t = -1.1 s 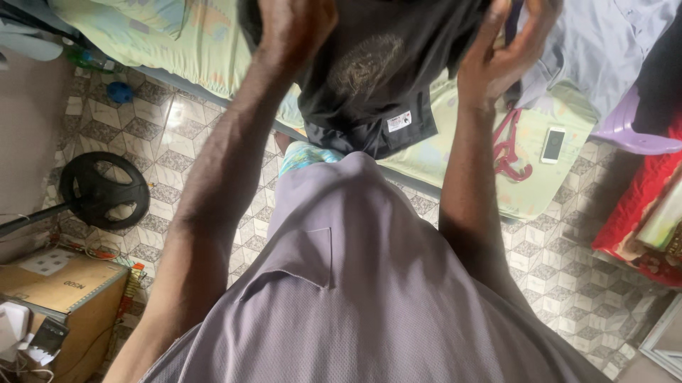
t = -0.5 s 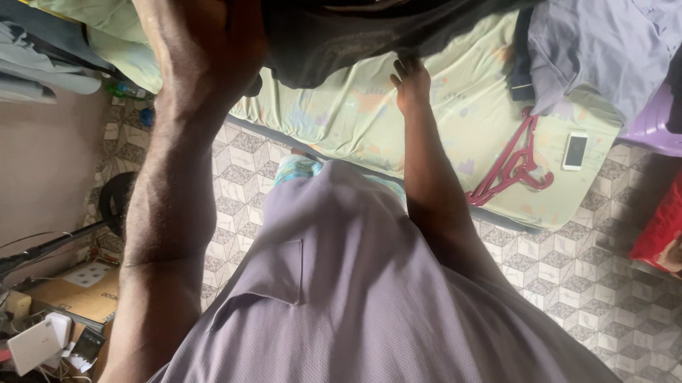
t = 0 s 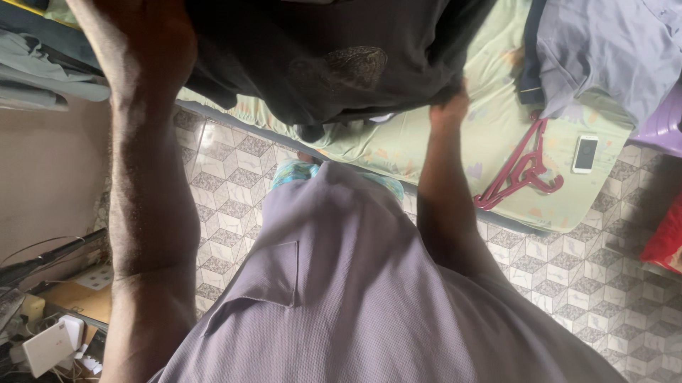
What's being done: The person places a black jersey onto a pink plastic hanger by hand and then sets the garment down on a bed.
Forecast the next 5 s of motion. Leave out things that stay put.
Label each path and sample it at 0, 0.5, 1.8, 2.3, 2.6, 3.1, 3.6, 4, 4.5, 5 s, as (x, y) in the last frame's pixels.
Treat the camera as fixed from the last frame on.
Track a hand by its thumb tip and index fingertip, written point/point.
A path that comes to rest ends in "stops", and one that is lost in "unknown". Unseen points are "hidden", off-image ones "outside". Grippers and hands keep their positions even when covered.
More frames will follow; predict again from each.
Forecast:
black jersey with round emblem: (341, 64) (355, 66) (361, 63) (403, 48) (422, 51) (420, 50) (414, 52) (416, 64) (423, 73) (430, 75)
left hand: outside outside (333, 11)/outside (287, 40)/(279, 26) (275, 36)/(275, 24) (312, 23)/outside (301, 23)/(288, 3) (373, 27)/outside (414, 38)/(399, 15) (425, 63)/(414, 36)
right hand: (464, 76)/(453, 62) (475, 109)/(469, 110) unknown

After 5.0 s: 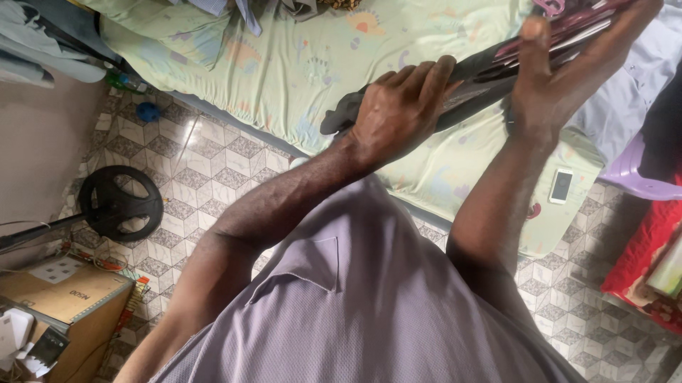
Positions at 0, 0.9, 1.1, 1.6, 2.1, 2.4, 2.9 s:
black jersey with round emblem: (453, 96) (543, 154) (550, 169) (530, 163) (398, 119) (383, 82) (388, 100)
pink plastic hanger: (565, 27) hidden hidden hidden (363, 24) (318, 55) (308, 72)
left hand: (450, 85)/(443, 59) (445, 180)/(447, 163) (458, 210)/(464, 189) (467, 244)/(481, 222) (364, 174)/(358, 178) (307, 161)/(303, 160) (274, 147)/(275, 147)
right hand: (545, 31)/outside (578, 108)/(628, 89) (569, 122)/(609, 105) (512, 87)/(535, 63) (351, 46)/(359, 24) (305, 68)/(314, 50) (297, 81)/(307, 56)

